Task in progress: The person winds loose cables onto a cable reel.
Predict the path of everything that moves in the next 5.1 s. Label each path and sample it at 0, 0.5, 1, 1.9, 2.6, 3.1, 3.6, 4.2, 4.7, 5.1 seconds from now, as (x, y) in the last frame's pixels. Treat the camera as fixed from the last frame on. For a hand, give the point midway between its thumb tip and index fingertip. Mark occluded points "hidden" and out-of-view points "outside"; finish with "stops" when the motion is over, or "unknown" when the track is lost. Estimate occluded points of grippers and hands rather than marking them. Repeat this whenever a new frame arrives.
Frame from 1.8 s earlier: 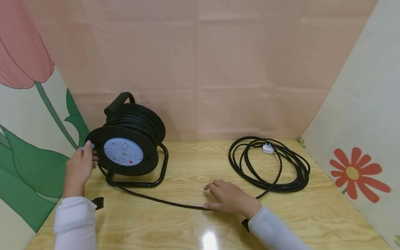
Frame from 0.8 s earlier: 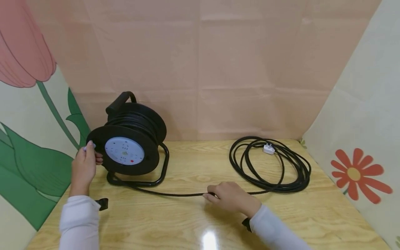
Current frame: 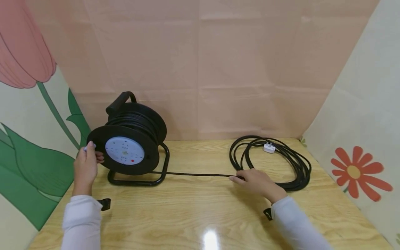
left hand: (105, 147) (105, 147) (102, 143) (107, 132) (124, 133) (135, 136) (156, 147) (163, 155) (163, 166) (161, 172)
right hand: (245, 180) (262, 173) (261, 170) (245, 167) (239, 168) (240, 164) (232, 160) (222, 161) (212, 166) (209, 169)

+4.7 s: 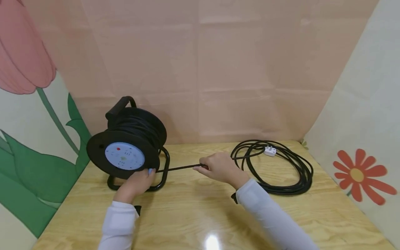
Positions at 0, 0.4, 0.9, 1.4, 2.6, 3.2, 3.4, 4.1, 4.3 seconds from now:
left hand: (164, 170) (162, 177) (156, 183) (154, 183) (143, 181) (137, 181) (136, 181) (127, 179) unknown
right hand: (213, 170) (210, 173) (227, 178) (254, 175) (269, 163) (267, 162) (264, 156) (259, 158) unknown

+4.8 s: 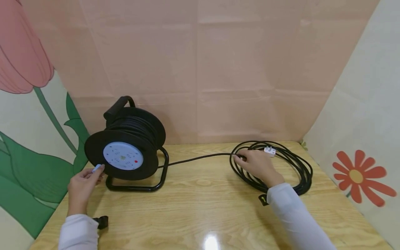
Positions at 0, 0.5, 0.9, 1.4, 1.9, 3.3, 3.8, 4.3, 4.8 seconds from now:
left hand: (112, 169) (108, 164) (100, 157) (99, 149) (101, 143) (124, 137) (134, 140) (144, 145) (153, 151)
right hand: (244, 158) (244, 156) (239, 154) (230, 153) (223, 155) (202, 156) (198, 159) (194, 162) (189, 166)

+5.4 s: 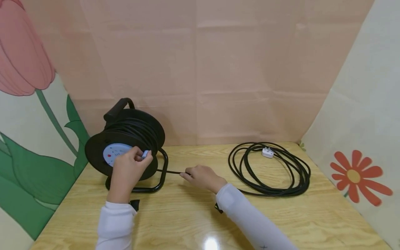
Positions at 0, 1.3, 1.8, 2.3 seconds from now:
left hand: (158, 156) (159, 161) (161, 164) unknown
right hand: (194, 177) (263, 186) (286, 183) unknown

